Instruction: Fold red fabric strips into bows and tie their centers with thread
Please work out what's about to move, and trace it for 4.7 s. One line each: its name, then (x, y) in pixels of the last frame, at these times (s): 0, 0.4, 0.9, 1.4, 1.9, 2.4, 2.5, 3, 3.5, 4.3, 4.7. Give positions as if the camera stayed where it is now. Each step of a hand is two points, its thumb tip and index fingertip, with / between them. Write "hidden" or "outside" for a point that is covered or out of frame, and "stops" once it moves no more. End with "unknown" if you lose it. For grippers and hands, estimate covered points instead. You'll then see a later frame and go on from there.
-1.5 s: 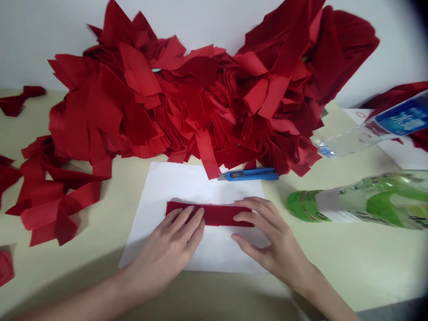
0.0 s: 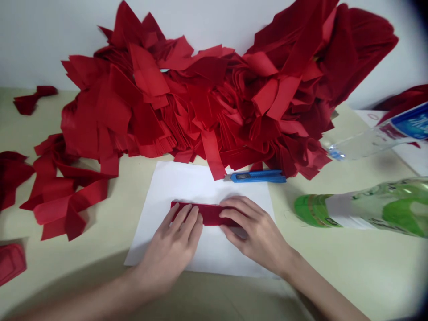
left hand: (190, 229)/(200, 215) (190, 230)/(202, 215) (215, 255)/(210, 208) (214, 254)/(210, 208) (214, 252)/(210, 206) unknown
right hand: (226, 224)/(220, 218) (227, 223)/(221, 218) (227, 223)/(220, 216) (227, 222)/(220, 215) (227, 222)/(221, 216) (227, 222)/(221, 215) (227, 222)/(220, 215) (230, 225)/(224, 215) (261, 232)/(256, 222) stops

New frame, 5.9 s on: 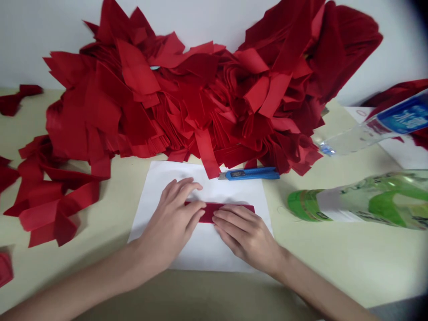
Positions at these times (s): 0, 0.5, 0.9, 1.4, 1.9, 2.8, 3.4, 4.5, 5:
left hand: (201, 207)/(207, 209) (206, 201)/(206, 209) (203, 203)/(202, 208) (200, 207)/(207, 210) (208, 206)/(208, 214) (209, 207)/(210, 219) (209, 202)/(210, 207) (203, 206)/(204, 218) (200, 204)/(199, 217)
right hand: (219, 226)/(211, 222) (220, 229)/(213, 224) (217, 226)/(210, 221) (215, 207)/(214, 211) (216, 207)/(214, 213) (217, 209)/(216, 214) (221, 203)/(219, 206) (220, 207)/(219, 216) (219, 204)/(219, 211)

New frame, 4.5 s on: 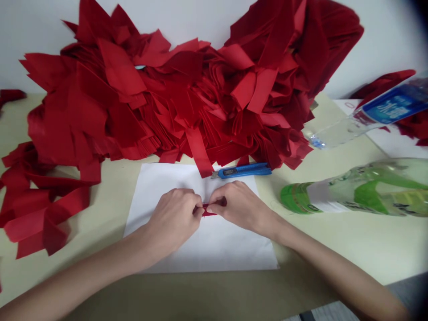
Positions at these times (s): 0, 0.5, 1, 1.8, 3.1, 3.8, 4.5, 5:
left hand: (196, 205)/(198, 217) (193, 204)/(193, 216) (199, 203)/(196, 208) (195, 217)/(198, 219) (201, 209)/(201, 221) (195, 216)/(194, 219) (197, 219)/(198, 223) (196, 214)/(197, 221)
right hand: (213, 205)/(213, 214) (213, 202)/(213, 209) (213, 202)/(213, 207) (215, 215)/(216, 217) (212, 214)/(212, 218) (209, 213)/(212, 218) (207, 223)/(211, 223) (203, 212)/(206, 213)

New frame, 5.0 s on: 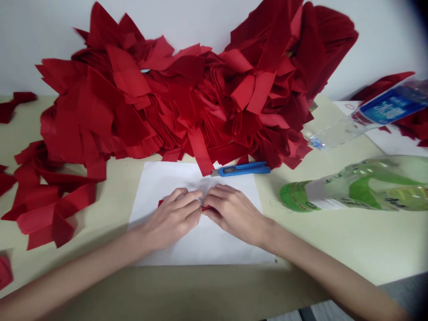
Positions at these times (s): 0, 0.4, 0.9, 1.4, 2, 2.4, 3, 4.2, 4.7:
folded red fabric strip: (203, 209) (203, 209) (204, 210) (207, 218) (208, 214) (211, 211) (216, 189) (197, 155) (200, 157)
left hand: (197, 211)/(198, 217) (200, 210)/(200, 214) (205, 207)/(197, 219) unknown
right hand: (204, 209)/(207, 210) (203, 208)/(209, 210) (219, 216)/(213, 207) (214, 216)/(210, 218) (210, 211)/(206, 213) (213, 210)/(211, 212) (220, 192)/(217, 194) (231, 146)/(220, 148) (226, 164)/(232, 165)

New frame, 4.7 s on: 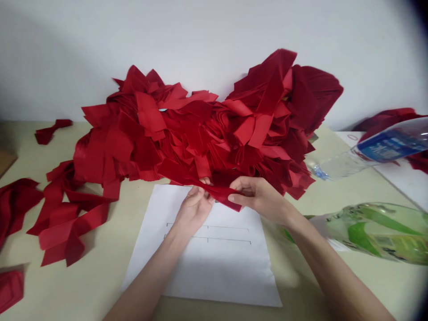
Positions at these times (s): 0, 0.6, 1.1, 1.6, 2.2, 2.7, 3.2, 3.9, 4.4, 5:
folded red fabric strip: (204, 186) (204, 187) (205, 188) (205, 187) (205, 187) (214, 195) (218, 196) (205, 188) (204, 188) (208, 190)
left hand: (206, 183)/(202, 184) (204, 183)/(201, 184) (205, 184)/(202, 184) (206, 184)/(203, 184) (206, 185)/(204, 184) (216, 194)/(215, 196) (220, 196)/(218, 199) (207, 186)/(204, 184) (204, 184)/(201, 183) (208, 186)/(205, 186)
right hand: (227, 196)/(233, 196) (248, 170)/(239, 175) (249, 169)/(239, 173) (241, 174)/(232, 178) (241, 174)/(232, 178) (226, 176)/(219, 176) (185, 168)/(191, 172) (241, 165)/(229, 167) (288, 188)/(271, 182) unknown

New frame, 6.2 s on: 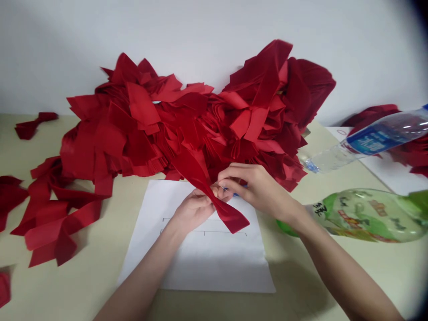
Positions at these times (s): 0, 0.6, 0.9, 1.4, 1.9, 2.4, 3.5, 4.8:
folded red fabric strip: (213, 196) (208, 191) (209, 191) (208, 189) (208, 186) (213, 188) (218, 187) (214, 192)
green plastic bottle: (354, 216) (359, 215) (359, 215) (359, 214) (348, 210) (345, 210) (352, 212) (352, 212)
thin pale thread: (217, 186) (229, 192) (235, 191) (217, 186) (221, 184) (214, 189) (218, 187) (216, 190)
left hand: (215, 196)/(213, 199) (207, 186)/(206, 188) (209, 186)/(209, 187) (209, 186)/(209, 186) (207, 181)/(209, 181) (214, 186)/(211, 191) (219, 188)/(218, 185) (215, 191)/(214, 196)
right hand: (225, 179)/(221, 189) (241, 195)/(239, 204) (248, 193)/(245, 201) (221, 187)/(216, 186) (227, 178)/(224, 183) (220, 188)/(217, 195) (227, 186)/(225, 190) (224, 187)/(222, 193)

